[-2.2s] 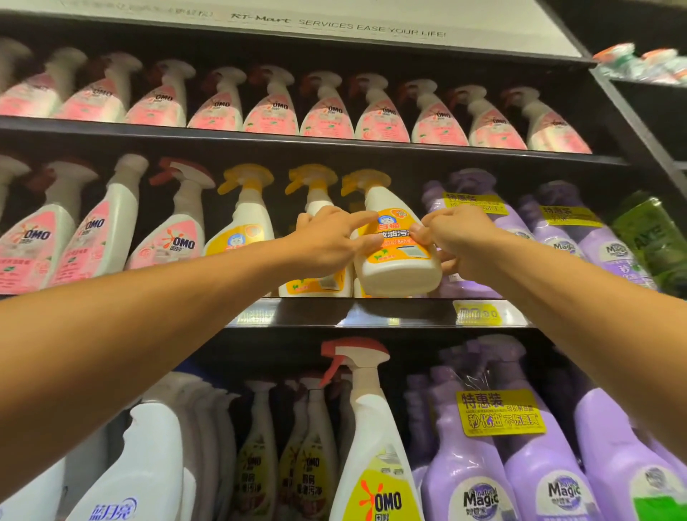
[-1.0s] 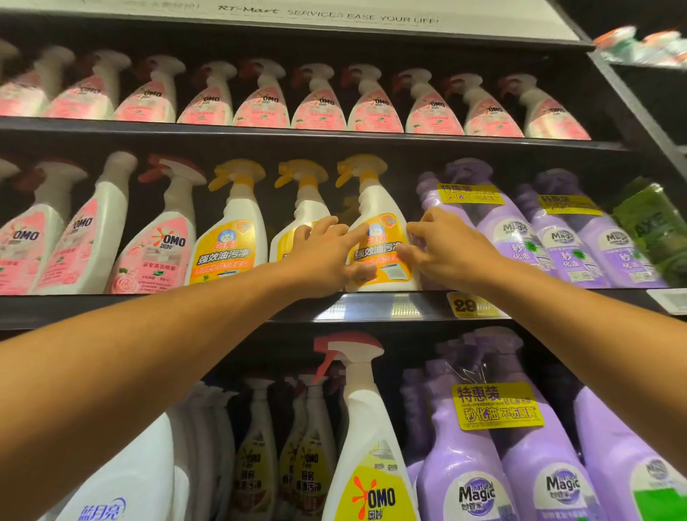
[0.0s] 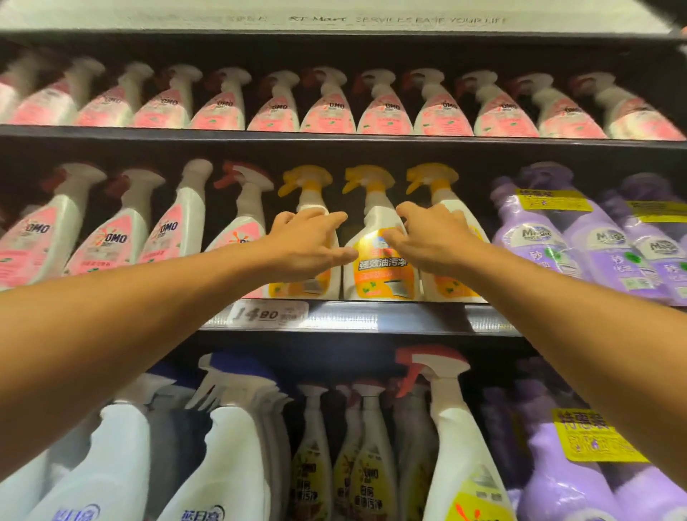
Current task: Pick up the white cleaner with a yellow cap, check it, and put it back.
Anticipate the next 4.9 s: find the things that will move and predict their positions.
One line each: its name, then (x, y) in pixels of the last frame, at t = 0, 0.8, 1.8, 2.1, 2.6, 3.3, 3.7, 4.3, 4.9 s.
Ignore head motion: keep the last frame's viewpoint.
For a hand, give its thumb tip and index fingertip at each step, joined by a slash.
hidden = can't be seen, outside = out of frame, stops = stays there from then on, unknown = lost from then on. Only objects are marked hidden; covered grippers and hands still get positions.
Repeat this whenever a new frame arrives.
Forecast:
white spray cleaner with yellow cap: (379, 238) (375, 236) (368, 230) (351, 256) hidden hidden hidden hidden hidden
left hand: (356, 247)/(345, 210) (367, 261)/(360, 241) (349, 219)/(334, 198) (320, 274)/(305, 243) unknown
right hand: (387, 228)/(403, 227) (392, 222)/(396, 229) (396, 204)/(399, 199) (376, 239)/(390, 231) unknown

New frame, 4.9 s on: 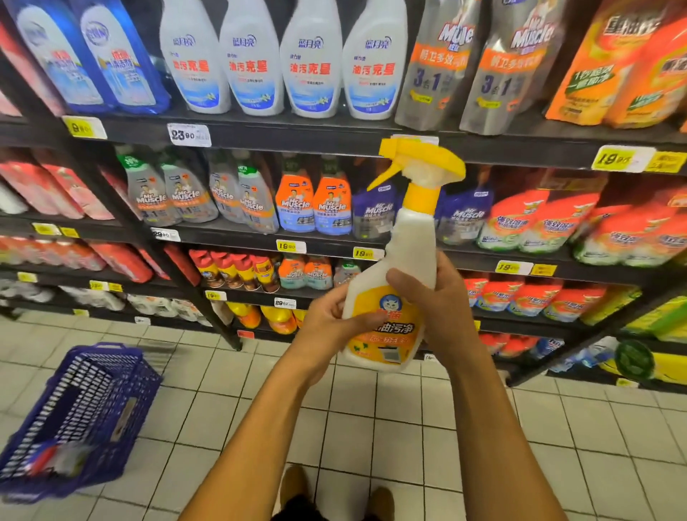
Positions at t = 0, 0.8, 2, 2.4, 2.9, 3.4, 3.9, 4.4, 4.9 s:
white spray cleaner with yellow cap: (399, 274) (374, 260) (337, 197) (341, 187) (354, 196) (341, 216) (336, 231) (342, 208) (351, 215)
left hand: (385, 315)/(380, 285) (367, 313)/(365, 278) (330, 255)/(358, 230) (345, 255)/(350, 226) (339, 252)/(343, 221) (334, 261)/(339, 229) (329, 260)/(332, 226) (336, 284)/(343, 252) (354, 279)/(341, 253)
right hand: (387, 272)/(398, 248) (375, 237)/(374, 224) (332, 146)/(335, 151) (347, 146)/(342, 155) (337, 155)/(343, 161) (315, 256)/(319, 194) (308, 264)/(305, 199) (354, 155)/(338, 145) (351, 165)/(351, 158)

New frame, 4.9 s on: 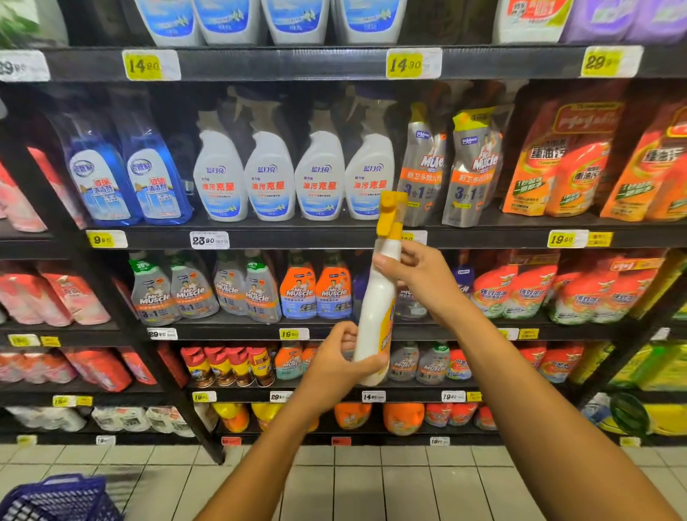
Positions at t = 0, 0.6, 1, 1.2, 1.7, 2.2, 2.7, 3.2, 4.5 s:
white spray cleaner with yellow cap: (379, 301) (371, 310) (380, 319) (378, 317) (380, 292) (392, 317) (387, 329) (382, 329) (339, 303)
left hand: (389, 358)/(370, 335) (383, 384)/(365, 316) (389, 399)/(384, 329) (385, 394)/(379, 323) (379, 340)/(375, 319) (382, 328)/(392, 330) (373, 311)/(385, 326) (374, 345)/(381, 346) (333, 388)/(355, 328)
right hand: (375, 260)/(374, 254) (366, 288)/(360, 267) (372, 272)/(362, 261) (372, 273)/(362, 259) (353, 250)/(370, 239) (376, 258)/(372, 270) (371, 286)/(363, 309) (369, 276)/(371, 284) (305, 247)/(309, 250)

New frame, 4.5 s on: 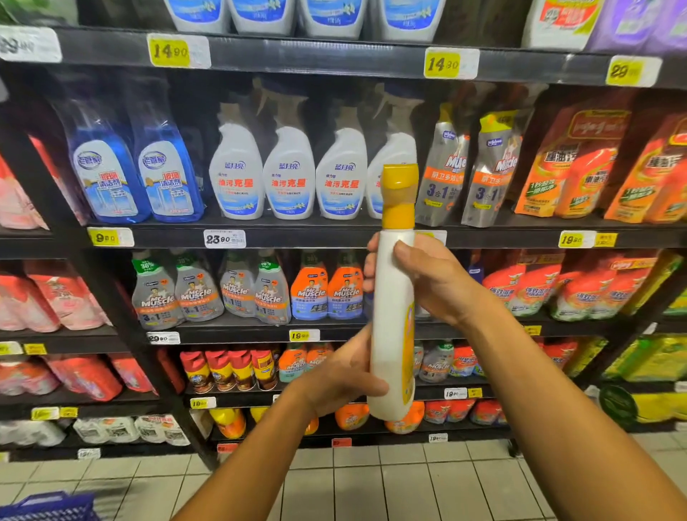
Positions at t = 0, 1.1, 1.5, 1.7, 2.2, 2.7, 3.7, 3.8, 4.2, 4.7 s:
white spray cleaner with yellow cap: (394, 303) (388, 304) (405, 307) (420, 313) (465, 305) (471, 292) (493, 291) (494, 288) (483, 280) (498, 285)
left hand: (389, 390)/(398, 328) (381, 338)/(382, 309) (412, 371)/(409, 332) (410, 382)/(422, 340) (464, 367)/(459, 330) (484, 340)/(469, 319) (492, 323)/(470, 312) (489, 315)/(478, 309) (446, 300)/(499, 309) (497, 311)/(470, 303)
right hand: (374, 246)/(363, 249) (372, 257)/(374, 241) (382, 254)/(408, 242) (410, 268)/(402, 255) (475, 266)/(458, 251) (488, 256)/(469, 244) (513, 235)/(495, 233) (516, 227)/(500, 222) (522, 225)/(506, 215) (518, 229)/(492, 236)

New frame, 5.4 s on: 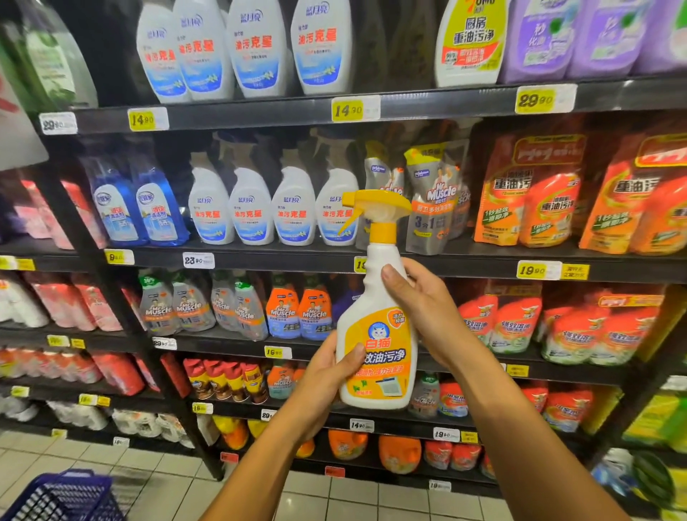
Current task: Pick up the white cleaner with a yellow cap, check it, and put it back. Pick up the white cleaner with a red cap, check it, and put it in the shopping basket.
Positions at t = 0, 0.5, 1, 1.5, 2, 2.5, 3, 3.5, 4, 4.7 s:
white spray cleaner with yellow cap: (379, 316) (382, 184) outside outside outside outside outside outside stops
left hand: (368, 346)/(368, 329) (375, 215)/(377, 203) outside outside outside outside outside outside outside outside
right hand: (384, 270)/(374, 262) (389, 174)/(391, 150) outside outside outside outside outside outside outside outside

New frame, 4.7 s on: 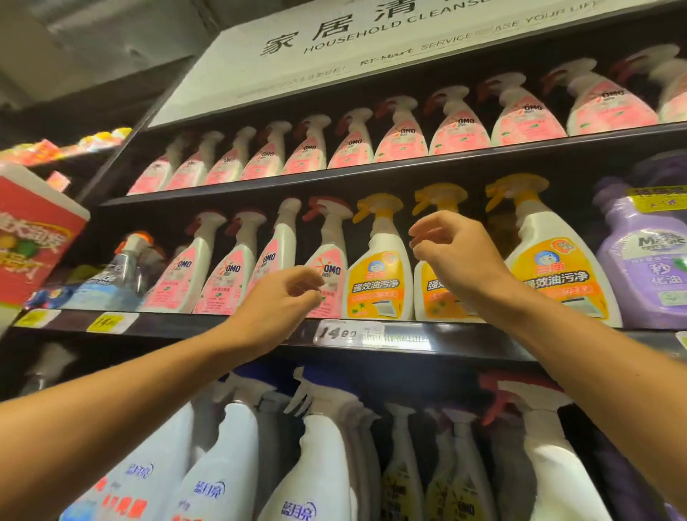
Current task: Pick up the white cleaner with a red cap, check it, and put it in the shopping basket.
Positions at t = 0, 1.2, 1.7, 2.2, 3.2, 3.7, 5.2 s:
white OMO spray cleaner with red cap and pink label: (276, 258) (272, 268) (261, 259) (204, 291) outside hidden hidden
left hand: (320, 293)/(331, 284) (167, 299)/(177, 292) (166, 295)/(170, 288) (155, 307)/(193, 303) unknown
right hand: (415, 245)/(408, 231) (248, 271)/(276, 269) (248, 241)/(254, 254) (201, 273)/(204, 284) outside unknown

